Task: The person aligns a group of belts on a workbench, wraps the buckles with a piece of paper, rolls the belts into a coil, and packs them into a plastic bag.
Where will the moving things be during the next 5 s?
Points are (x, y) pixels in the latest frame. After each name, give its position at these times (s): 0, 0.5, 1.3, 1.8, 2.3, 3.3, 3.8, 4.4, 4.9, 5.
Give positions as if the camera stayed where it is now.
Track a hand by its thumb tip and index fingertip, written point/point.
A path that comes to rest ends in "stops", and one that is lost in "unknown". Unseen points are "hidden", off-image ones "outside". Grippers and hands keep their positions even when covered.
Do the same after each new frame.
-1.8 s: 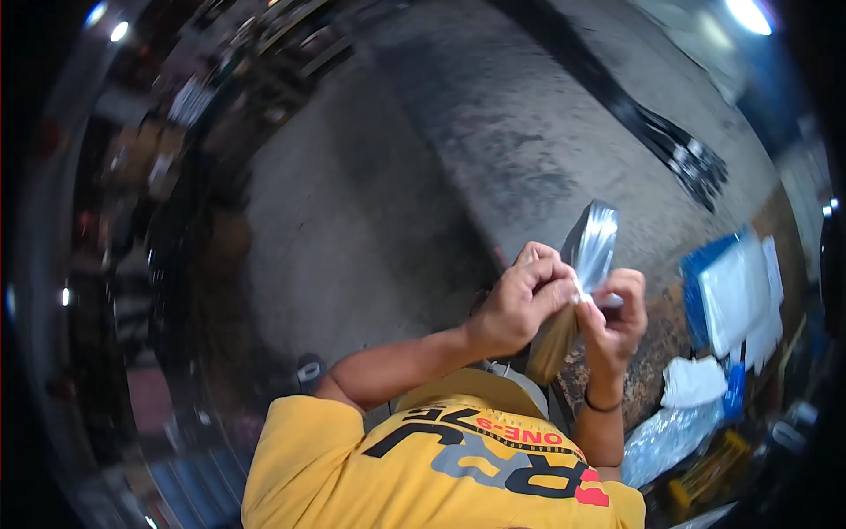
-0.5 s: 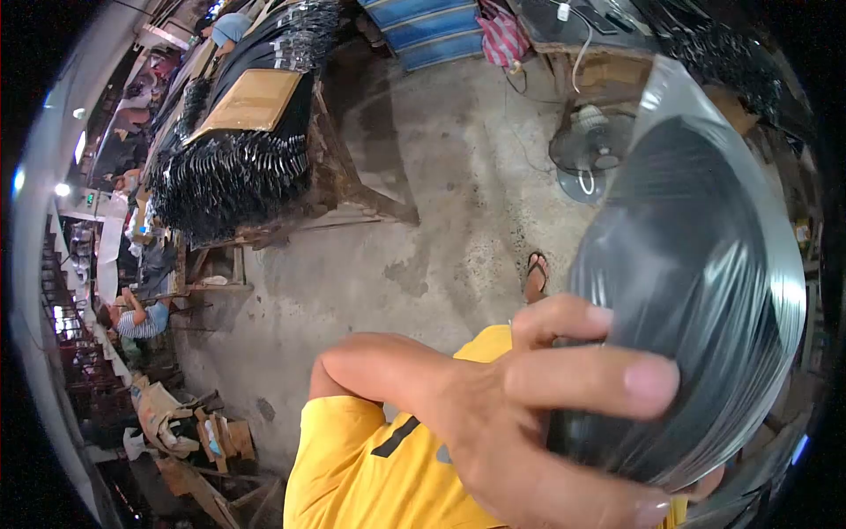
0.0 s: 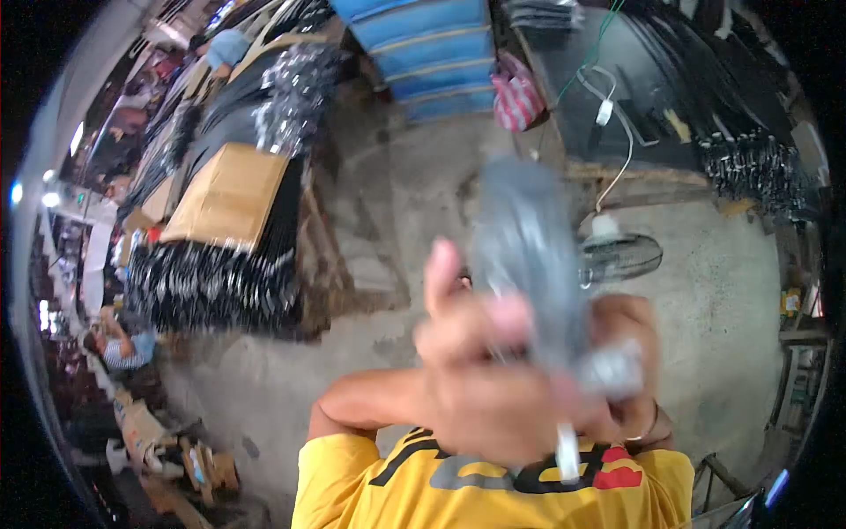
coil of black belts in a clear plastic bag: (535, 271) (461, 29) (571, 34) (561, 37) (561, 37) hidden hidden hidden hidden hidden
left hand: (562, 343)/(552, 350) (505, 43)/(512, 32) (426, 94)/(430, 93) (463, 79)/(469, 80) (504, 171)/(515, 182) outside (611, 519)/(617, 511) outside outside outside
right hand: (557, 417)/(569, 334) (492, 78)/(514, 67) (555, 46)/(567, 58) (480, 93)/(490, 97) (481, 274)/(488, 290) (448, 467)/(440, 464) outside outside outside outside

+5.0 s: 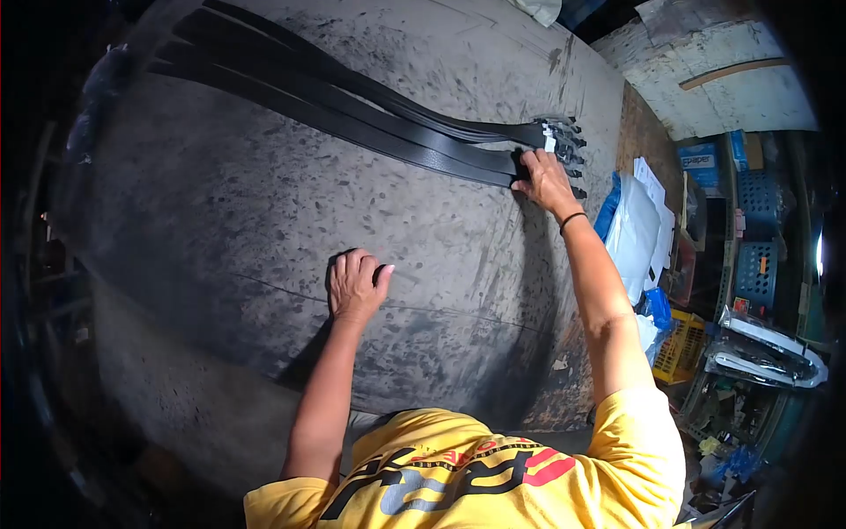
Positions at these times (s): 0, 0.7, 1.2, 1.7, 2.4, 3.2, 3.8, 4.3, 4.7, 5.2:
bunch of black belts with buckles: (368, 130) (373, 136) (377, 137) (377, 136) (386, 132) (422, 125) (428, 417) (452, 435) (425, 476) (376, 229)
left hand: (389, 267)/(373, 265) (388, 272)/(373, 265) (391, 272)/(373, 266) (392, 273)/(373, 266) (392, 273)/(372, 266) (394, 280)/(376, 262) (504, 430)/(546, 427) (258, 313)/(274, 303) (89, 346)/(86, 331) (156, 245)/(140, 225)
right hand: (519, 185)/(524, 157) (504, 205)/(513, 178) (522, 185)/(524, 160) (513, 205)/(525, 179) (527, 179)/(531, 149) (551, 184)/(557, 153) (531, 481)/(543, 467) outside (567, 489)/(574, 485) (521, 326)/(535, 327)

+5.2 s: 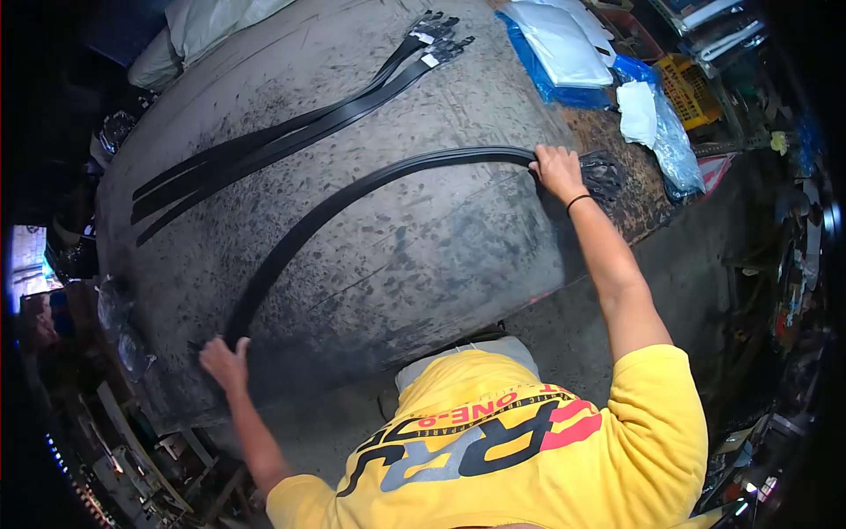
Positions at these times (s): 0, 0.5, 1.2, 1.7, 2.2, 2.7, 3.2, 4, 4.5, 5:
bunch of black belts with buckles: (364, 186) (408, 172) (398, 239) stops
blue plastic bag: (542, 77) (542, 77) (542, 77) (542, 77) (542, 77) (544, 80) (557, 43) (620, 219) (620, 339) (639, 351)
left hand: (240, 342)/(218, 340) (243, 335)/(224, 337) (449, 252)/(444, 250) (582, 107)/(583, 101) (588, 51)/(574, 45) (543, 71)/(519, 67) (537, 44)/(535, 58) (649, 312)/(592, 300) (613, 354)/(585, 345) (659, 321)/(637, 311)
right hand: (534, 163)/(544, 155) (529, 168)/(536, 154) (634, 127)/(628, 125) (577, 55)/(581, 64) (588, 36)/(587, 37) (566, 69)/(573, 45) (582, 75)/(575, 61) (649, 179)/(648, 179) (658, 318)/(652, 320) (682, 327)/(686, 321)

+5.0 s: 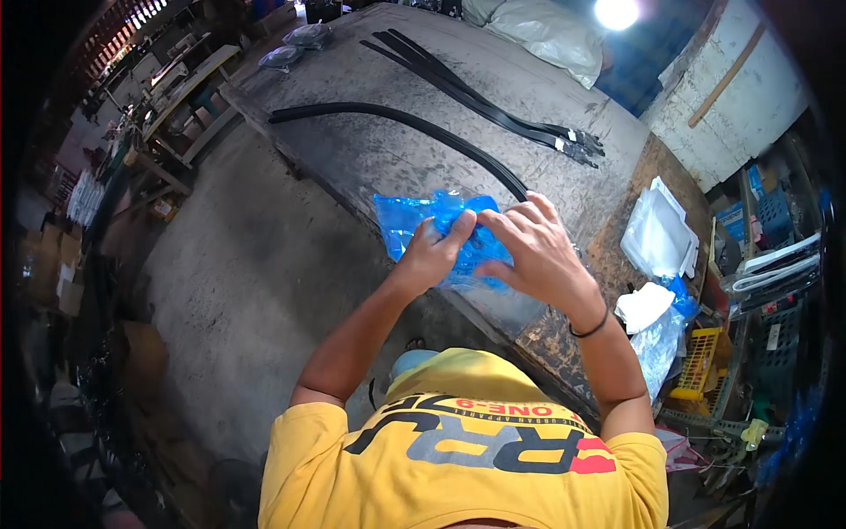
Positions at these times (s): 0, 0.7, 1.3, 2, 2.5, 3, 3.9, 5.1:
blue plastic bag: (443, 235) (488, 267) (463, 261) (445, 264) (492, 313) (454, 310) (464, 289) (437, 291)
left hand: (477, 228)/(473, 221) (487, 261)/(477, 227) (467, 271)/(474, 260) (475, 320)/(475, 282) (524, 437)/(531, 418) (559, 489)/(602, 451) (572, 498)/(574, 476) (567, 481)/(573, 462)
right hand: (487, 250)/(492, 222) (501, 259)/(500, 241) (480, 295)/(482, 270) (477, 296)/(470, 284) (631, 406)/(619, 330) (627, 313)/(625, 294) (625, 281)/(623, 274) (542, 272)/(553, 248)

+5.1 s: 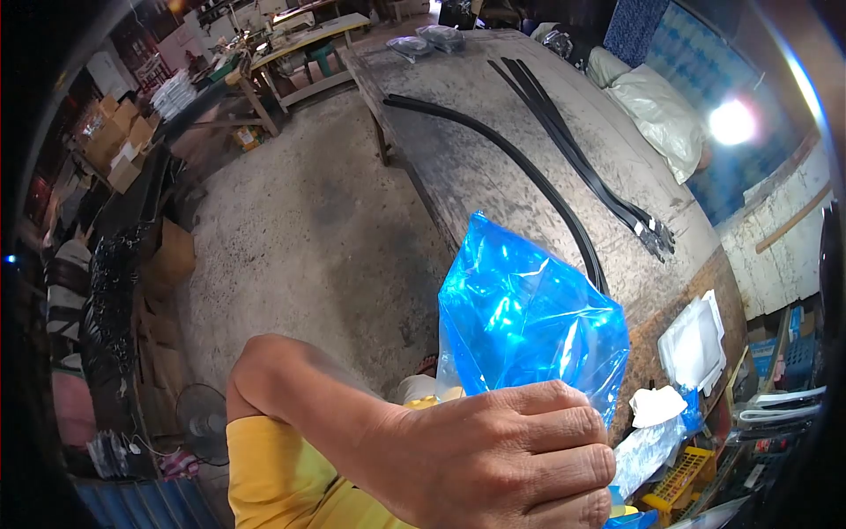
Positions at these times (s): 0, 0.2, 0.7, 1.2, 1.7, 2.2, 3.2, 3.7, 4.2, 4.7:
blue plastic bag: (531, 317) (527, 323) (502, 351) (509, 367) (519, 394) (533, 313) (506, 354) (527, 336) (533, 361) (525, 326)
left hand: (587, 507)/(603, 487) (579, 513)/(596, 495) outside/(600, 514) outside/(598, 528) outside (463, 228)/(464, 245) (451, 296)/(461, 299) (470, 290)/(463, 305) (479, 286)/(484, 297) (466, 265)/(476, 266)
right hand: (589, 338)/(605, 320) (584, 339)/(601, 319) (576, 338)/(596, 317) (570, 343)/(592, 319) (564, 346)/(590, 320) (582, 339)/(637, 326) (567, 374)/(578, 341) (577, 368)/(548, 345) (594, 369)/(608, 345) (591, 373)/(597, 339)

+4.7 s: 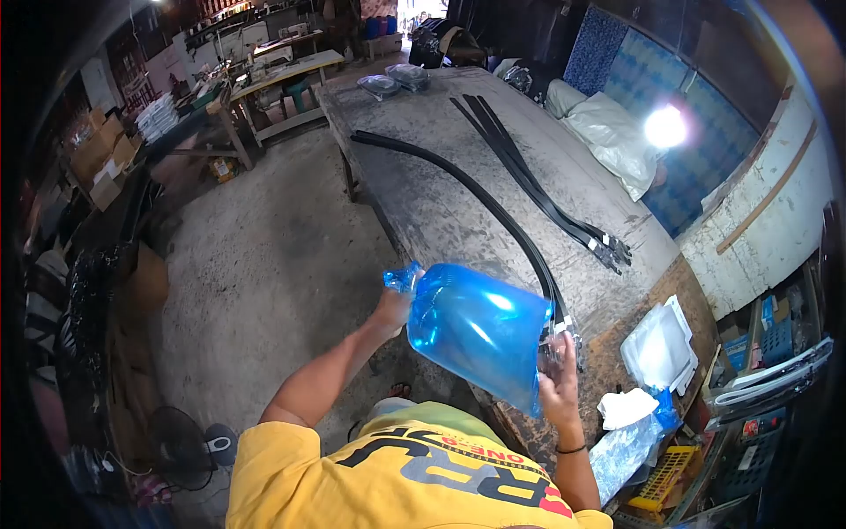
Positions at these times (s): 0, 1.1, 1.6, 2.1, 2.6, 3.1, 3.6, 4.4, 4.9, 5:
blue plastic bag: (476, 331) (504, 337) (500, 323) (519, 312) (586, 285) (499, 353) (528, 429) outside outside outside
left hand: (419, 278)/(429, 279) (447, 289)/(448, 286) (442, 274)/(451, 278) (471, 263)/(468, 276) (468, 257)/(481, 268) (479, 382)/(470, 377) (560, 408)/(540, 418) outside outside outside
right hand: (544, 370)/(548, 339) (542, 358)/(570, 328) (568, 358)/(582, 333) (566, 351)/(563, 320) (634, 376)/(647, 350) (512, 394)/(548, 343) (495, 464)/(505, 457) outside outside outside

